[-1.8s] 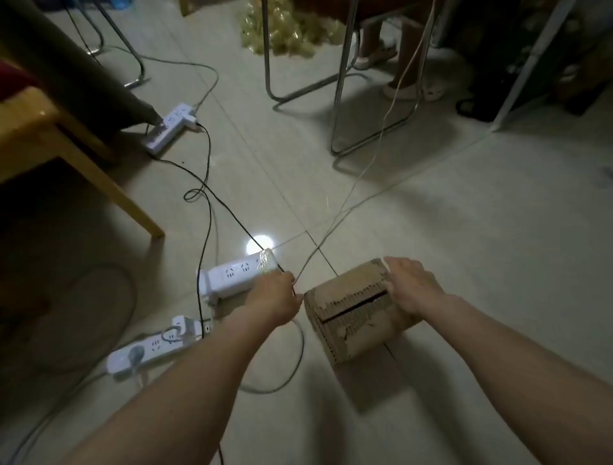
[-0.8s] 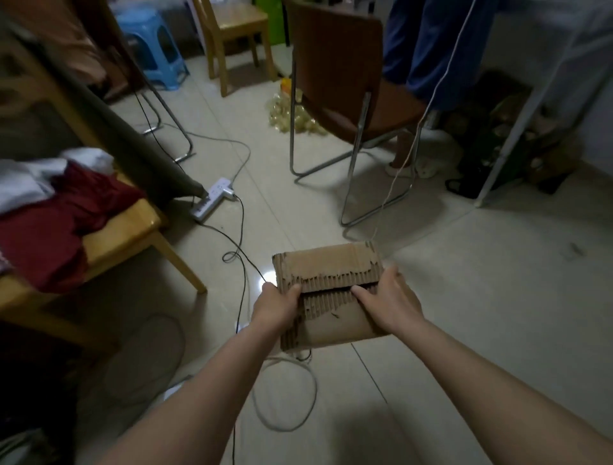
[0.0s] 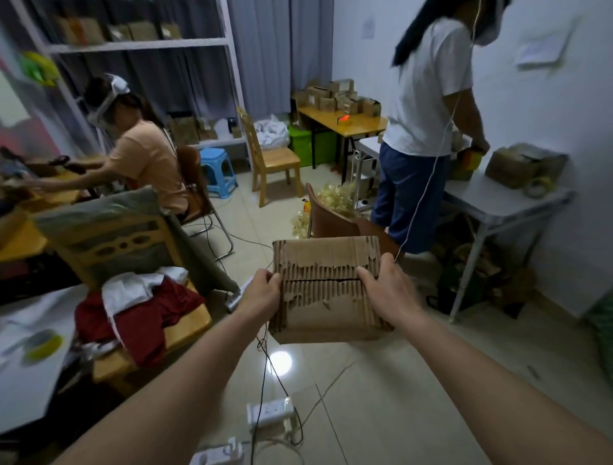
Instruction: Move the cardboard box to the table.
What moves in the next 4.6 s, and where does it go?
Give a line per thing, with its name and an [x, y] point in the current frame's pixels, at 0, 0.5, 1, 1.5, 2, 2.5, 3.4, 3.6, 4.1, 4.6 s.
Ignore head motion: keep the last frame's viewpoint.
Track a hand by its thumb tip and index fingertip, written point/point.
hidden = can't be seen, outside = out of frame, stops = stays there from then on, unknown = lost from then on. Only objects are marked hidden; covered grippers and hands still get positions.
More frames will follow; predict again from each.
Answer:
cardboard box with torn corrugated top: [328, 290] [325, 250] [308, 199] [301, 167] [290, 145] [271, 127] [287, 111] [287, 109] [289, 99] [307, 99]
left hand: [277, 270]/[281, 278] [293, 235]/[290, 239] [291, 209]/[281, 178] [295, 170]/[281, 150] [285, 146]/[276, 129] [265, 121]/[259, 115] [276, 105]/[275, 107] [277, 103]/[276, 103] [283, 95]/[283, 95] [304, 95]/[302, 95]
right hand: [358, 264]/[372, 268] [349, 221]/[360, 226] [330, 185]/[345, 180] [307, 157]/[315, 147] [304, 151]/[304, 130] [278, 132]/[286, 113] [294, 102]/[299, 103] [295, 101]/[299, 103] [298, 97]/[304, 97] [316, 97]/[322, 98]

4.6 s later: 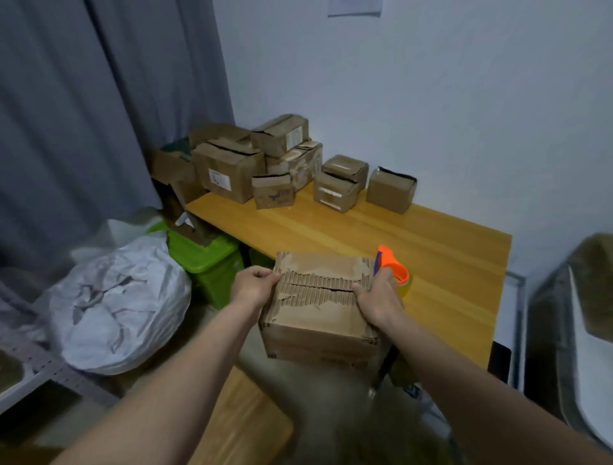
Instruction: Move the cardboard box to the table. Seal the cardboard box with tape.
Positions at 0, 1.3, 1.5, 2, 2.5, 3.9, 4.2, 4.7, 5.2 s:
cardboard box with torn corrugated top: [319, 306] [343, 218] [344, 217] [354, 216] stops
orange and blue tape dispenser: [391, 268] [391, 268] [391, 268] [386, 265] [395, 249] [370, 174] [374, 183] [362, 188] [363, 195]
left hand: [279, 269]/[277, 277] [320, 194]/[321, 196] [324, 194]/[322, 190] [352, 230]/[364, 205] [349, 222]/[361, 202] [353, 157]/[355, 158] [330, 164]/[331, 165] [319, 181]/[320, 180] [322, 195]/[324, 199]
right hand: [355, 281]/[377, 276] [370, 213]/[372, 212] [372, 211]/[374, 211] [373, 256]/[395, 264] [398, 249]/[399, 252] [362, 159]/[371, 172] [362, 170]/[368, 178] [347, 172]/[362, 178] [347, 180]/[364, 183]

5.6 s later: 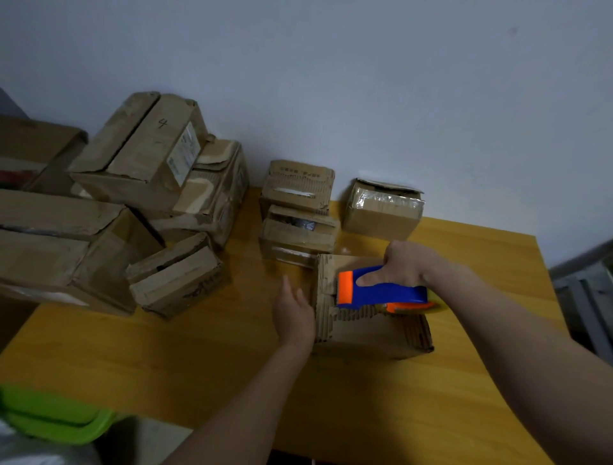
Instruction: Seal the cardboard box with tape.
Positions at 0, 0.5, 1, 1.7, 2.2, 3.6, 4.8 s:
cardboard box with torn corrugated top: [370, 310] [375, 311] [377, 308] [372, 304] [377, 305] [386, 306] [372, 311]
orange and blue tape dispenser: [385, 290] [390, 291] [482, 299] [479, 302] [518, 311] [494, 338] [481, 366]
left hand: [301, 288]/[282, 275] [356, 355]/[337, 265] [355, 351]/[338, 268] [423, 355]/[404, 285] [429, 355]/[401, 281] [453, 348]/[438, 282] [331, 290]/[334, 298]
right hand: [353, 276]/[385, 273] [360, 281]/[386, 278] [445, 291]/[473, 295] [449, 290]/[466, 294] [491, 301]/[505, 306] [481, 333]/[497, 347] [414, 297]/[419, 318]

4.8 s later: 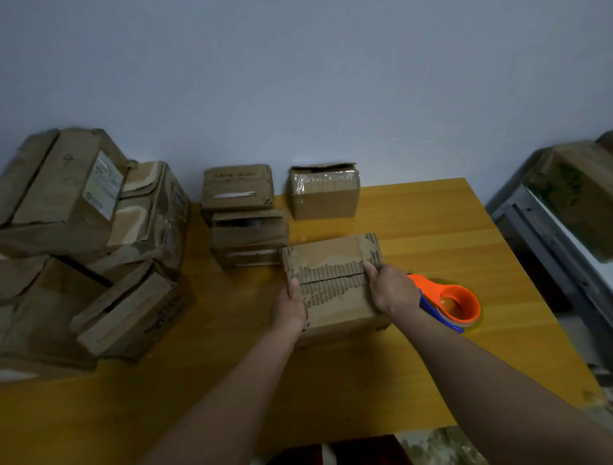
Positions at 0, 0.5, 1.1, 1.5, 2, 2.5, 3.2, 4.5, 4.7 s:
cardboard box with torn corrugated top: [335, 285] [334, 282] [338, 286] [342, 295] [340, 292] [359, 274] [354, 258] [359, 248] [359, 248]
orange and blue tape dispenser: [443, 302] [443, 302] [443, 302] [443, 302] [443, 302] [442, 298] [434, 280] [439, 308] [437, 314]
left hand: [291, 277]/[298, 284] [291, 273]/[299, 283] [292, 267]/[300, 295] [290, 261]/[297, 287] [395, 344]/[381, 282] [383, 307]/[402, 279] [369, 323]/[382, 278] [383, 281]/[377, 279] [362, 292]/[363, 293]
right hand: [367, 259]/[379, 278] [331, 273]/[387, 246] [340, 266]/[380, 263] [386, 274]/[386, 291] [405, 282]/[418, 293] [434, 294]/[430, 308] [446, 298]/[457, 303] [445, 322]/[445, 318] [440, 327]/[443, 323]

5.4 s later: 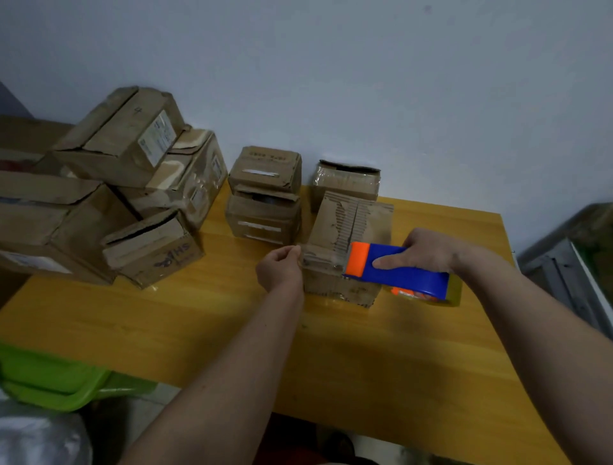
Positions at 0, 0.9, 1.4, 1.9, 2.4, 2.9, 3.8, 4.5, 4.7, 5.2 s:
cardboard box with torn corrugated top: [348, 246] [348, 246] [349, 243] [352, 244] [351, 244] [353, 243] [340, 246] [327, 288] [321, 295] [323, 294]
orange and blue tape dispenser: [402, 271] [389, 259] [393, 260] [435, 275] [444, 282] [467, 294] [449, 333] [463, 327] stops
left hand: [295, 249]/[296, 248] [295, 254]/[297, 253] [322, 284]/[329, 244] [320, 292]/[342, 248] [342, 294]/[366, 251] [341, 294]/[367, 253] [355, 315]/[350, 264] [384, 331]/[376, 277] [377, 314]/[374, 274] [373, 328]/[371, 271]
right hand: [371, 261]/[393, 264] [364, 263]/[384, 261] [365, 263]/[381, 257] [410, 284]/[423, 282] [418, 291]/[433, 289] [447, 295]/[460, 304] [430, 338]/[455, 325] [413, 293]/[403, 282] [387, 290]/[381, 271] [384, 282]/[370, 291]

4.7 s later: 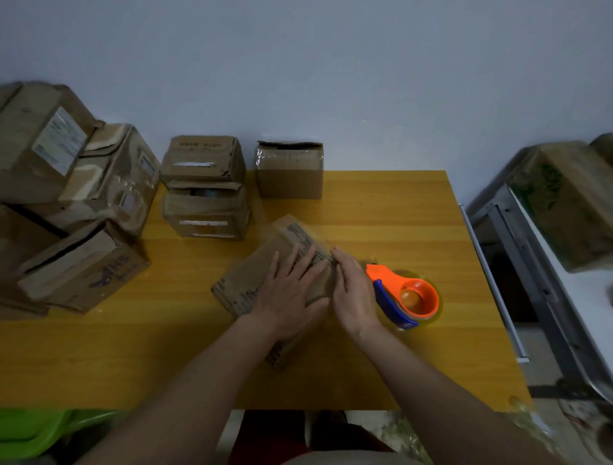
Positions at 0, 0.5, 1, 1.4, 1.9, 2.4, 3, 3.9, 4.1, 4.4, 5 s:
cardboard box with torn corrugated top: [276, 286] [278, 283] [276, 275] [279, 272] [276, 273] [276, 272] [275, 269] [274, 271] [273, 274] [280, 274] [289, 274]
left hand: [332, 295]/[326, 254] [331, 308]/[322, 252] [312, 311]/[324, 255] [297, 309]/[324, 263] [339, 303]/[309, 244] [336, 300]/[307, 241] [331, 301]/[307, 241] [332, 302]/[301, 243] [330, 300]/[299, 242] [243, 265]/[218, 243] [278, 309]/[244, 276]
right hand: [339, 268]/[331, 250] [336, 260]/[325, 272] [339, 280]/[327, 275] [327, 307]/[346, 302] [343, 260]/[339, 259] [314, 242]/[314, 225] [304, 225]/[304, 223] [316, 256]/[321, 242] [321, 262]/[319, 250] [338, 254]/[361, 244] [279, 323]/[277, 289]

